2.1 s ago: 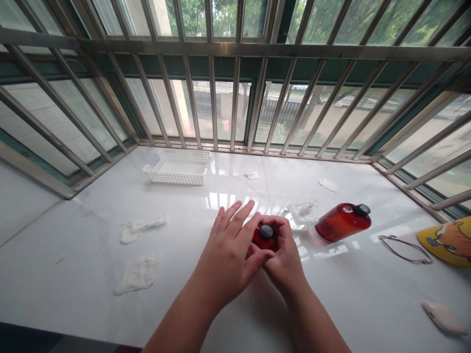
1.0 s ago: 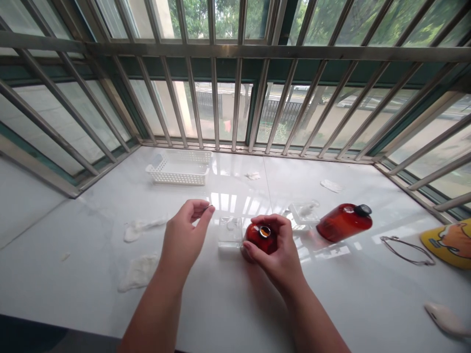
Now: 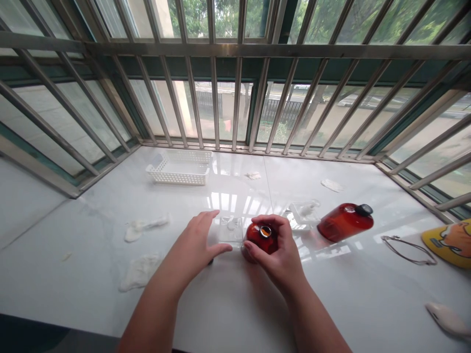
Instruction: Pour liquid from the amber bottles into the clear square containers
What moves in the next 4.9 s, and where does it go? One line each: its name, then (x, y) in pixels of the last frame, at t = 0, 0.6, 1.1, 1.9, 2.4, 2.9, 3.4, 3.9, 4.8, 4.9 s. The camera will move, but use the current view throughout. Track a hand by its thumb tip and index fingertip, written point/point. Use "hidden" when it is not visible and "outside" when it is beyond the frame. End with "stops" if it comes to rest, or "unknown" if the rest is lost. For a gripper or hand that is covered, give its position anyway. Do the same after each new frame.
amber bottle with white label: (261, 239) (261, 239) (261, 239) (258, 236) (257, 238) (257, 238) (257, 238) (257, 243) (252, 238) (252, 238)
black bottle cap: (210, 262) (210, 262) (197, 236) (182, 233) stops
clear square container: (231, 234) (231, 234) (231, 234) (223, 227) (223, 242) (270, 286) (318, 235) (304, 221) (292, 221) (290, 221)
left hand: (227, 243)/(220, 216) (194, 248)/(194, 240) (194, 240)/(193, 245) (232, 240)/(223, 215) (238, 261)/(217, 215) (290, 329)/(271, 240) (268, 266)/(241, 207) (270, 269)/(260, 224) (263, 260)/(248, 223) (263, 260)/(248, 223)
right hand: (248, 241)/(261, 221) (247, 242)/(260, 221) (248, 242)/(260, 222) (245, 257)/(259, 221) (286, 249)/(292, 226) (281, 253)/(257, 239) (337, 223)/(321, 213) (316, 215)/(314, 209) (292, 218)/(300, 209) (292, 219)/(300, 210)

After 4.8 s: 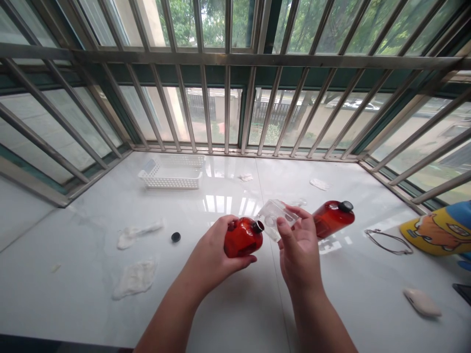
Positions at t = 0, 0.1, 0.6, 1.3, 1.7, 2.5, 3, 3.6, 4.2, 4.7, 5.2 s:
amber bottle with white label: (242, 238) (242, 238) (242, 238) (242, 238) (241, 238) (230, 228) (218, 225) (238, 240) stops
left hand: (254, 259)/(239, 224) (254, 259)/(239, 224) (254, 258)/(242, 223) (254, 260)/(242, 225) (253, 260)/(242, 226) (246, 245)/(229, 215) (230, 238)/(216, 210) (248, 259)/(239, 224) (252, 261)/(242, 225) stops
right hand: (279, 218)/(287, 209) (279, 218)/(288, 209) (275, 220)/(287, 210) (271, 221)/(285, 212) (270, 223)/(285, 212) (280, 216)/(289, 209) (280, 217)/(289, 209) (273, 221)/(285, 210) (271, 222)/(286, 212) stops

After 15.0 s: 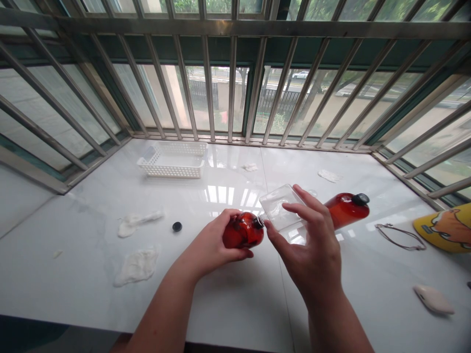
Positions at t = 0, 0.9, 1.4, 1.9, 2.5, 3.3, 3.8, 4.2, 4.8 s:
right hand: (271, 222)/(284, 208) (271, 223)/(282, 208) (271, 223)/(282, 209) (270, 224)/(284, 207) (270, 219)/(291, 196) (270, 220)/(295, 196) (268, 223)/(296, 199) (268, 225)/(293, 201) (268, 226)/(291, 204)

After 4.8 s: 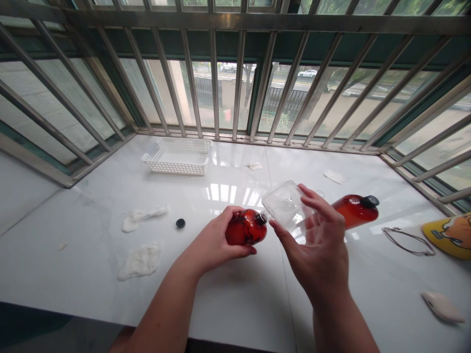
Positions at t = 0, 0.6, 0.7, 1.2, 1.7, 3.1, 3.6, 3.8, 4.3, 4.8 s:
amber bottle with white label: (246, 228) (245, 227) (245, 228) (245, 228) (246, 228) (240, 224) (220, 205) (214, 203) (197, 198) (197, 199)
clear square container: (285, 207) (284, 207) (284, 207) (285, 206) (285, 206) (287, 203) (268, 216) (267, 216) (265, 221) (263, 220)
left hand: (258, 254)/(247, 216) (258, 255)/(247, 216) (258, 254)/(247, 215) (258, 254)/(247, 215) (258, 255)/(247, 215) (254, 244)/(241, 211) (232, 213)/(214, 197) (226, 211)/(209, 196) (205, 204)/(189, 188) (185, 224)/(182, 222)
right hand: (274, 225)/(299, 203) (274, 225)/(299, 204) (275, 225)/(299, 204) (276, 225)/(300, 205) (275, 228)/(304, 205) (288, 207)/(306, 197) (277, 208)/(277, 209) (276, 209)/(276, 211) (273, 211)/(272, 214) (272, 211)/(271, 213)

